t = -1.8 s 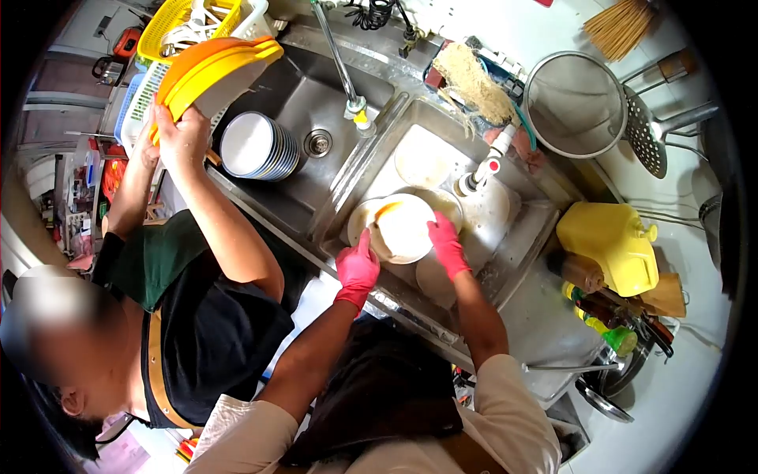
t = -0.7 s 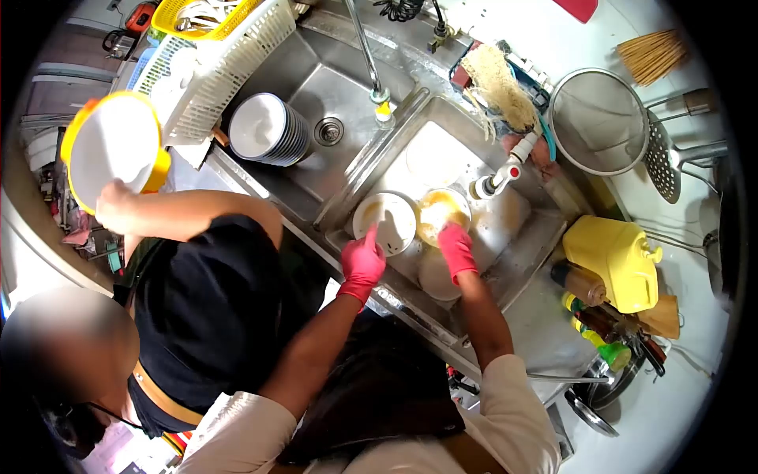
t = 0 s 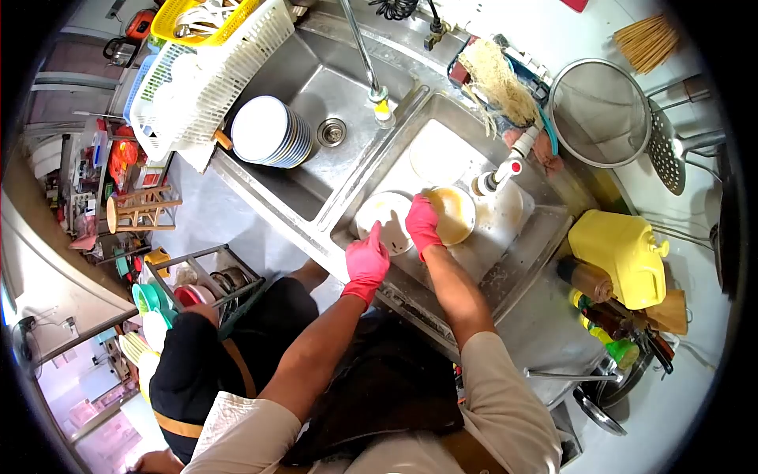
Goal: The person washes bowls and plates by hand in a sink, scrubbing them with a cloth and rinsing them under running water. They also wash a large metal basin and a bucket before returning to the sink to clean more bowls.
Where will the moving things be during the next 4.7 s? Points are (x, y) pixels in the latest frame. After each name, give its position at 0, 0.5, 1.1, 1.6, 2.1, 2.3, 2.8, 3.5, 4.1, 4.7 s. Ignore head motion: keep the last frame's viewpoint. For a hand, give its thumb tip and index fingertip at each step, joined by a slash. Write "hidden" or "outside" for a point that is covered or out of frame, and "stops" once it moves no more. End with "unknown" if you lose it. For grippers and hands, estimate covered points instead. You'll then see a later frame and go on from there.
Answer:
white bowl with greasy smears: (386, 222) (411, 223) (445, 217) stops
white bowl with food specks: hidden hidden (388, 222) (388, 222) (388, 222) (388, 222) (424, 245) (449, 271) stops
right hand: (414, 208)/(418, 201) (438, 223)/(437, 217) (463, 228)/(470, 227) (469, 226)/(474, 233) (416, 218)/(422, 217) (417, 221)/(422, 216) (452, 233)/(445, 218) (474, 261)/(475, 263) (415, 217)/(423, 210) (415, 218)/(418, 214)

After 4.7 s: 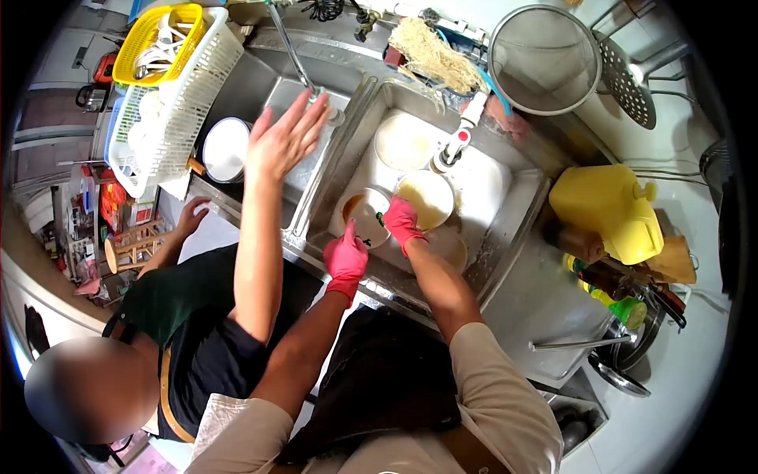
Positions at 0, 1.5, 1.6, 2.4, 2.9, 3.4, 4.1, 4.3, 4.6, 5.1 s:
white bowl with orange stain and green scraps: (367, 216) (367, 216) (367, 216) (367, 216) (367, 216) (366, 215) (436, 254) (437, 257) (430, 251) (459, 226)
shallow white bowl with brown residue: (404, 142) (476, 182) stops
right hand: (390, 208)/(393, 203) (460, 208)/(458, 214) (455, 198)/(455, 202) (383, 209)/(391, 199) (385, 211)/(390, 206) (388, 216)/(395, 211) (451, 232)/(452, 231) (454, 237)/(455, 237) (448, 253)/(451, 251) (479, 214)/(484, 215)

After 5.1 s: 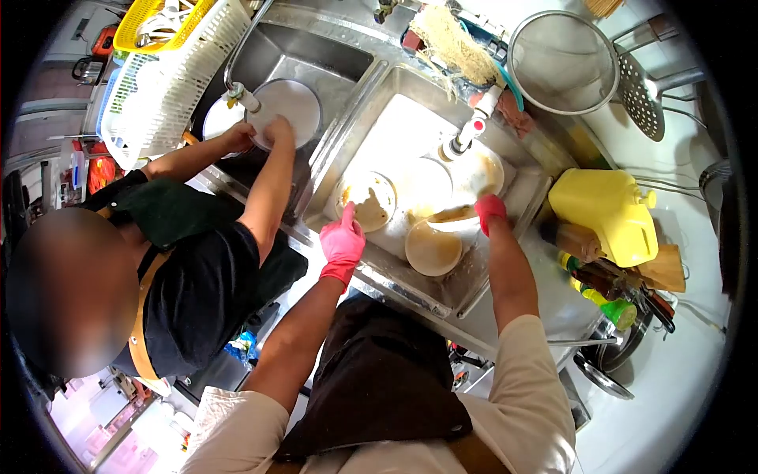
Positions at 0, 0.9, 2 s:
white bowl with orange stain and green scraps: (456, 217) (440, 209) (450, 173)
right hand: (477, 206)/(481, 208) (464, 200)/(464, 203) (470, 176)/(484, 170)

